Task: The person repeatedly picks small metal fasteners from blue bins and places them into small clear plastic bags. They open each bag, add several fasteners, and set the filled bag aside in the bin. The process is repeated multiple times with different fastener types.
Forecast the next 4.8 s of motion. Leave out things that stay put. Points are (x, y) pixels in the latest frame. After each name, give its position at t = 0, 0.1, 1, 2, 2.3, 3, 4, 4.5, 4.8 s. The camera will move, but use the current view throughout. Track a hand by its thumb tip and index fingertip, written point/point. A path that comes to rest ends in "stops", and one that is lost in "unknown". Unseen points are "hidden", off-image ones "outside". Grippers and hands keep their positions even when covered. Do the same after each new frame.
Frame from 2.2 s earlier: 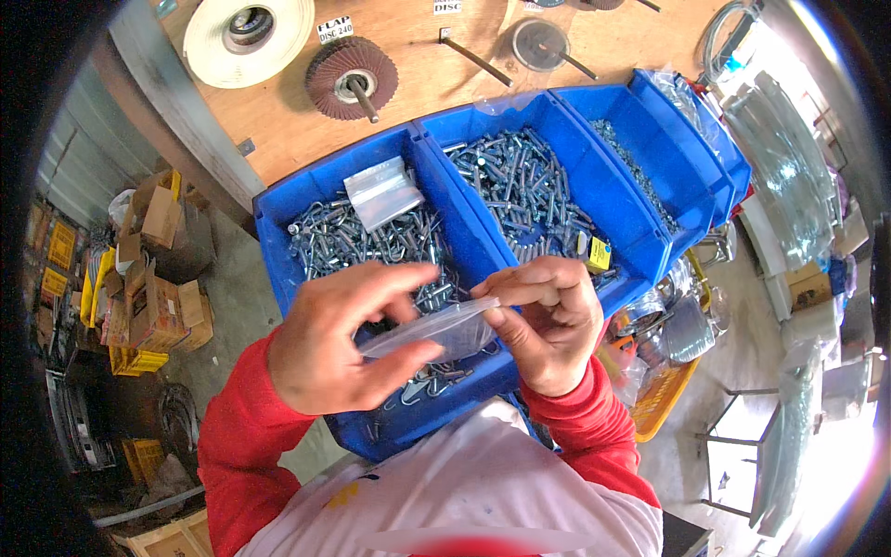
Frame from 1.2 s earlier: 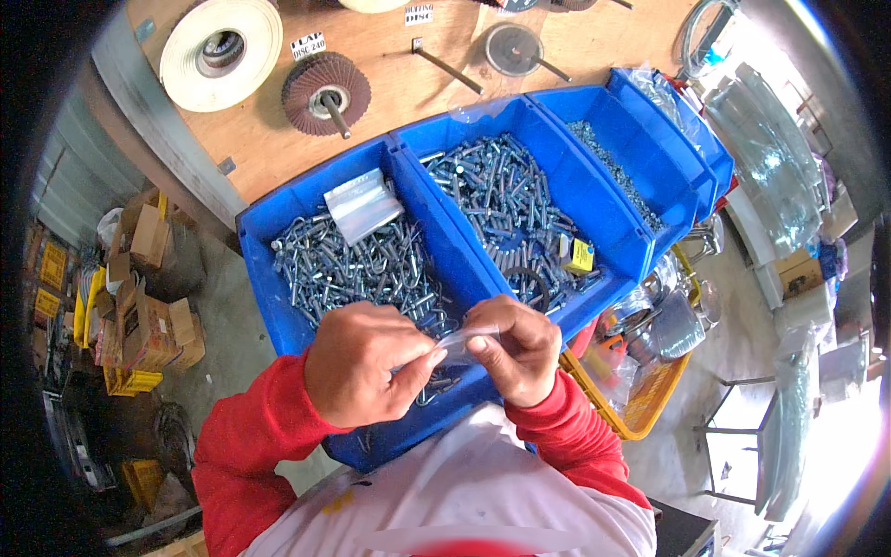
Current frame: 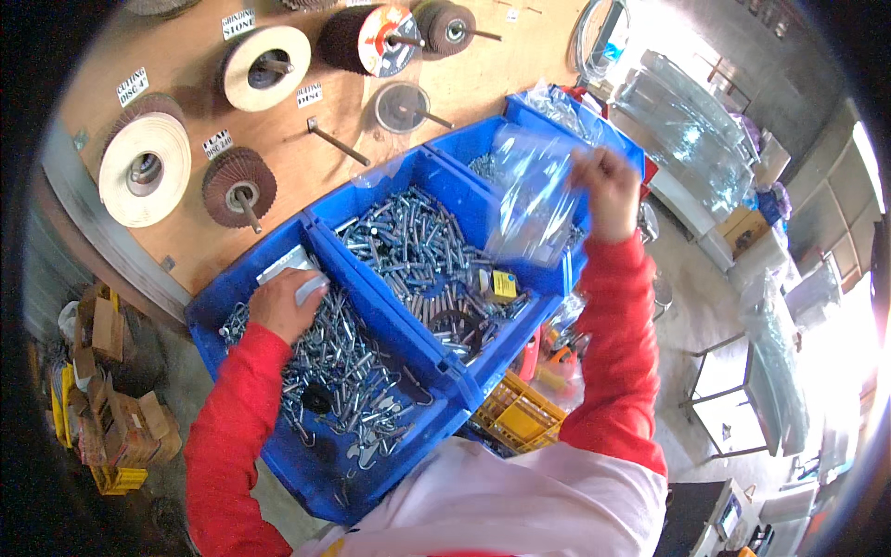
clear plastic bag of fasteners: (532, 198) (576, 120) hidden hidden hidden hidden hidden hidden hidden
small clear zip bag: (303, 283) (296, 277) (355, 378) (344, 374) (333, 372) (358, 374) (316, 351) (330, 356) (338, 353)
left hand: (323, 291)/(312, 276) (305, 296)/(295, 281) (331, 366)/(351, 376) (366, 413)/(361, 417) (371, 419)/(359, 422) (359, 399)/(353, 411) (287, 360)/(298, 330) (305, 366)/(313, 342) (315, 366)/(321, 345)
right hand: (577, 154)/(574, 169) (608, 85)/(608, 97) (382, 340)/(377, 331) (356, 404)/(369, 395) (360, 395)/(364, 394) (370, 390)/(379, 393) (386, 406)/(386, 399) (388, 410)/(379, 400) (397, 381)/(395, 377)

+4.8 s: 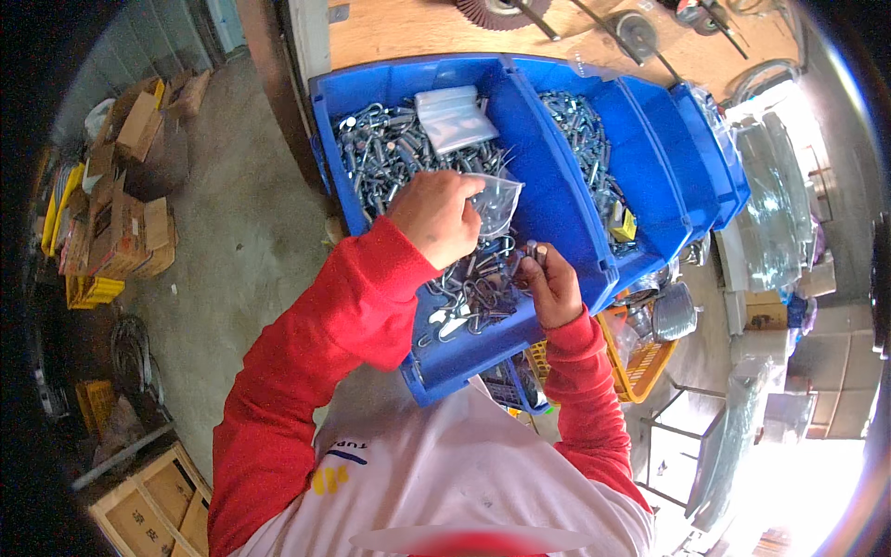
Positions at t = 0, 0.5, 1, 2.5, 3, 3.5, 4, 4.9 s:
small clear zip bag: (493, 205) (502, 236) (490, 243) (517, 253) (525, 250) (522, 239) (522, 249) (486, 237)
bunch of metal hook bolts: (523, 262) (575, 230) (518, 228) hidden hidden hidden hidden hidden
bunch of steel hex bolts: hidden hidden hidden hidden (621, 195) (551, 244) hidden hidden
left hand: (459, 206)/(473, 188) (486, 240)/(492, 213) (485, 247)/(496, 225) (496, 254)/(503, 241) (514, 259)/(524, 234) (530, 261)/(539, 238) (502, 249)/(521, 219) (464, 236)/(479, 218)
right hand: (524, 261)/(517, 256) (607, 230)/(570, 221) (517, 228)/(509, 209) (540, 164)/(537, 160) (609, 212)/(600, 205) (537, 251)/(539, 234) (535, 266)/(549, 238) (621, 214)/(617, 198)

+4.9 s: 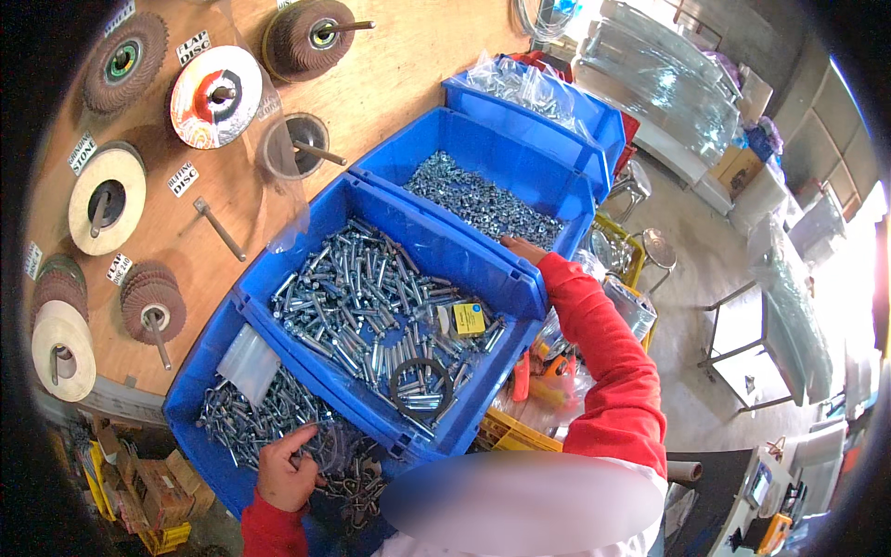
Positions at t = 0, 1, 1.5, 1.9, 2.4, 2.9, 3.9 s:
small clear zip bag: (329, 446) (343, 450) stops
bunch of small metal nuts: hidden (540, 233) (532, 228) (519, 241) (489, 272) hidden hidden
left hand: (307, 461)/(315, 434) (320, 463)/(331, 439) (320, 464)/(330, 439) (322, 466)/(332, 441) (335, 460)/(336, 430) (336, 464)/(337, 425) (334, 467)/(336, 456)
right hand: (498, 266)/(486, 252) (544, 213)/(535, 225) (533, 219)/(530, 226) (510, 250)/(512, 248) (488, 278)/(481, 287) (310, 427)/(316, 419) (362, 438)/(353, 430)

